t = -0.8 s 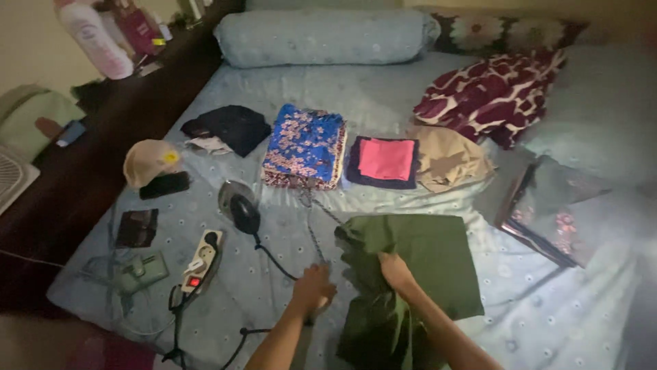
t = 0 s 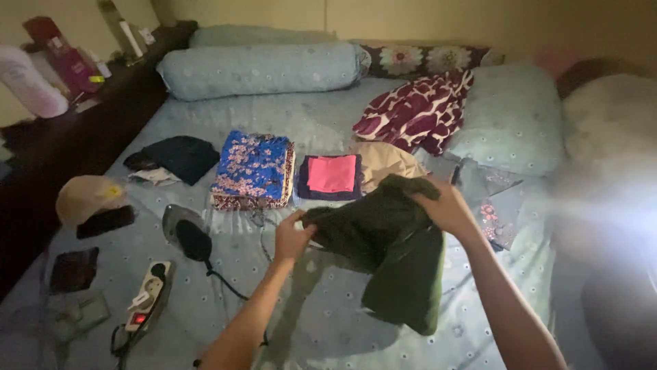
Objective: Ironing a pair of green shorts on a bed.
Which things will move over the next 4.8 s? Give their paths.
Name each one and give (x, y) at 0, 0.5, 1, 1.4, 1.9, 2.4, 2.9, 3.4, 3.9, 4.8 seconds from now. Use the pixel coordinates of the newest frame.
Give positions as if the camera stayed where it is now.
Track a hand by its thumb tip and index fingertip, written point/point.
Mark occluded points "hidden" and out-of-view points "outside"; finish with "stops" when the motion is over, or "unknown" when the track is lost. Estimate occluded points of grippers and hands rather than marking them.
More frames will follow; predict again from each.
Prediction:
green shorts: (388, 238) (358, 204) (382, 214) (386, 208) (470, 210) (368, 284) (343, 300) (346, 291) (336, 276) (340, 270)
left hand: (313, 225)/(309, 217) (319, 161)/(309, 150) (300, 154)/(303, 142) (309, 156)/(307, 147) (391, 255)/(397, 235) (305, 306)/(306, 304) (288, 360)/(263, 369) (296, 339)/(275, 355) (294, 249)/(291, 236) (298, 250)/(291, 236)
right hand: (410, 197)/(410, 187) (462, 151)/(459, 150) (461, 133)/(460, 134) (469, 142)/(469, 145) (528, 142)/(525, 139) (329, 189)/(314, 175) (378, 295)/(381, 277) (402, 285)/(419, 275) (359, 242)/(362, 234) (400, 234)/(412, 237)

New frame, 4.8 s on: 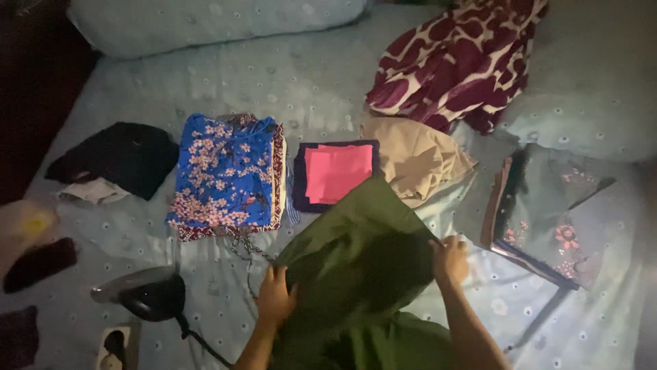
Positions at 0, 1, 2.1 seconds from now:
green shorts: (354, 303) (359, 328) (362, 346)
left hand: (296, 284)/(284, 265) outside outside
right hand: (431, 242)/(445, 242) outside/(460, 363) outside

